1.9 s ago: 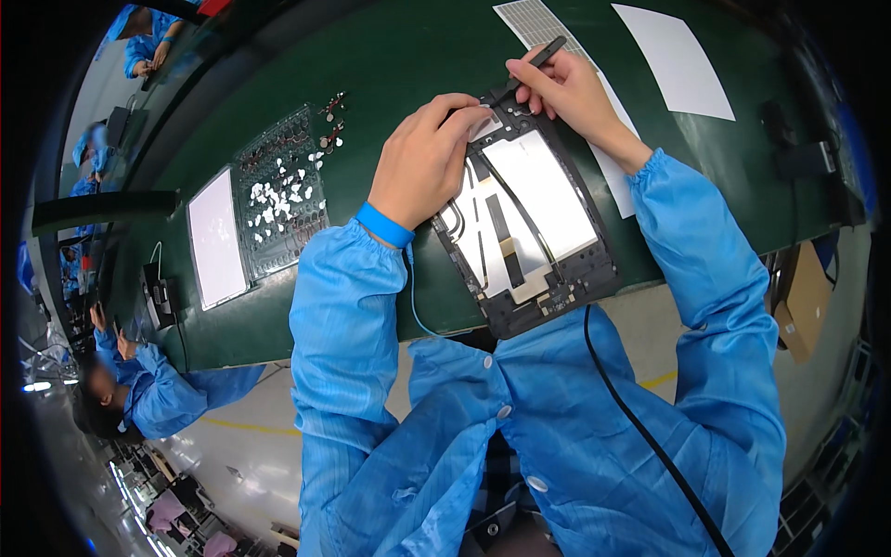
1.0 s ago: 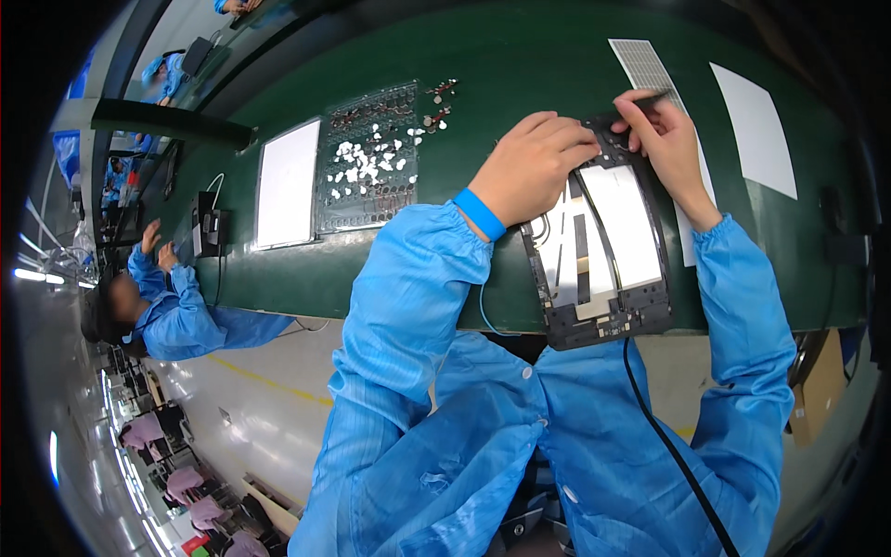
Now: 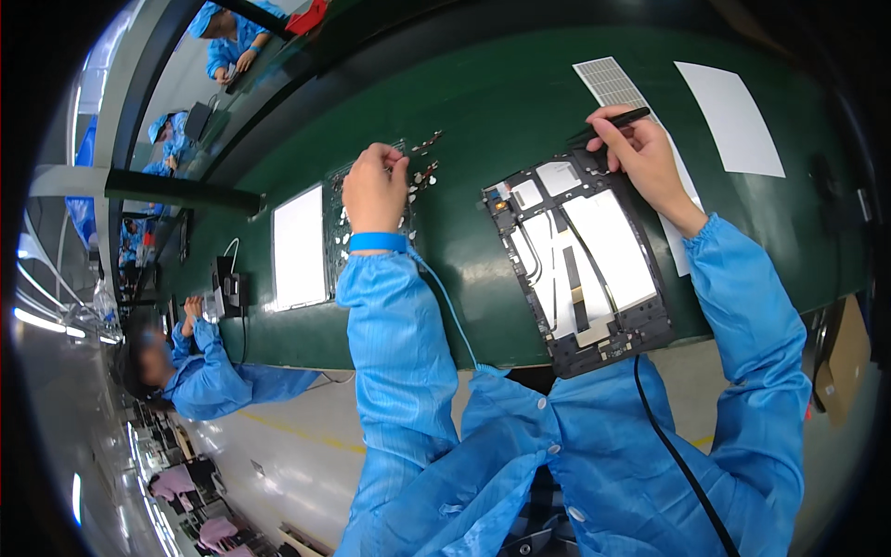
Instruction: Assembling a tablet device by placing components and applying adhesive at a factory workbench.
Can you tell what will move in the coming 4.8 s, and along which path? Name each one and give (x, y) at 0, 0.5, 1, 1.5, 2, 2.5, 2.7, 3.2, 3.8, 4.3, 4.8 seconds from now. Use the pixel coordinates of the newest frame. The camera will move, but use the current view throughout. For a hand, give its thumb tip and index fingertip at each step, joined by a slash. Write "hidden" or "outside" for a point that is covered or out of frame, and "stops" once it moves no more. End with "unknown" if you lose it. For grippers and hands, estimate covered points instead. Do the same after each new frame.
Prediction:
open tablet chassis: (579, 259) (579, 259) (579, 259) (579, 259) (579, 259) (588, 261) (594, 259) (595, 262) (431, 38) (412, 65) (412, 65)
black tweezers: (611, 123) (613, 117) (617, 131) (600, 133) (581, 146) (656, 166) (685, 268) (701, 303) hidden hidden (719, 136)
long adhesive pad strip: (651, 150) (651, 150) (651, 150) (651, 150) (651, 150) (651, 150) (651, 150) (651, 150) (652, 145) (652, 140) (676, 145)
tiny wired component: (391, 163) (502, 140) (585, 151) (580, 172) hidden hidden hidden hidden hidden hidden hidden
left hand: (403, 159)/(395, 157) (493, 139)/(491, 133) (578, 156)/(574, 145) (585, 192)/(577, 184) (577, 186)/(569, 178) (538, 168)/(528, 146) (552, 167)/(551, 148) (565, 149)/(572, 140) (539, 126)/(575, 128) (561, 140)/(586, 146) (560, 149)/(586, 158)
right hand: (599, 124)/(589, 117) (600, 116)/(584, 107) (591, 140)/(586, 127) (590, 173)/(583, 145) (581, 170)/(574, 142) (633, 198)/(645, 182) (645, 338)/(665, 280) (684, 306)/(664, 297) (510, 39)/(481, 24) (618, 91)/(602, 63) (676, 166)/(696, 117)

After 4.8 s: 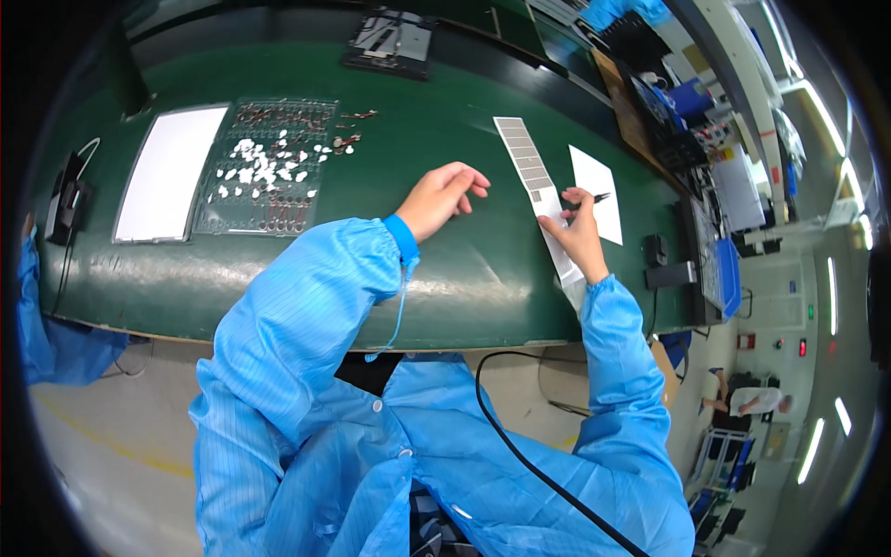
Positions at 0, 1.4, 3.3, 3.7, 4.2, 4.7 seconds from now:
black tweezers: (585, 205) hidden hidden (789, 167) (562, 97) (517, 212)
long adhesive pad strip: (544, 202) (595, 177) (605, 218) stops
left hand: (472, 171)/(484, 185) (483, 188)/(489, 202) (470, 193)/(471, 204) (470, 196)/(470, 206) (459, 171)/(463, 178) (474, 205)/(481, 206)
right hand: (540, 217)/(572, 187) (594, 187)/(608, 172) unknown

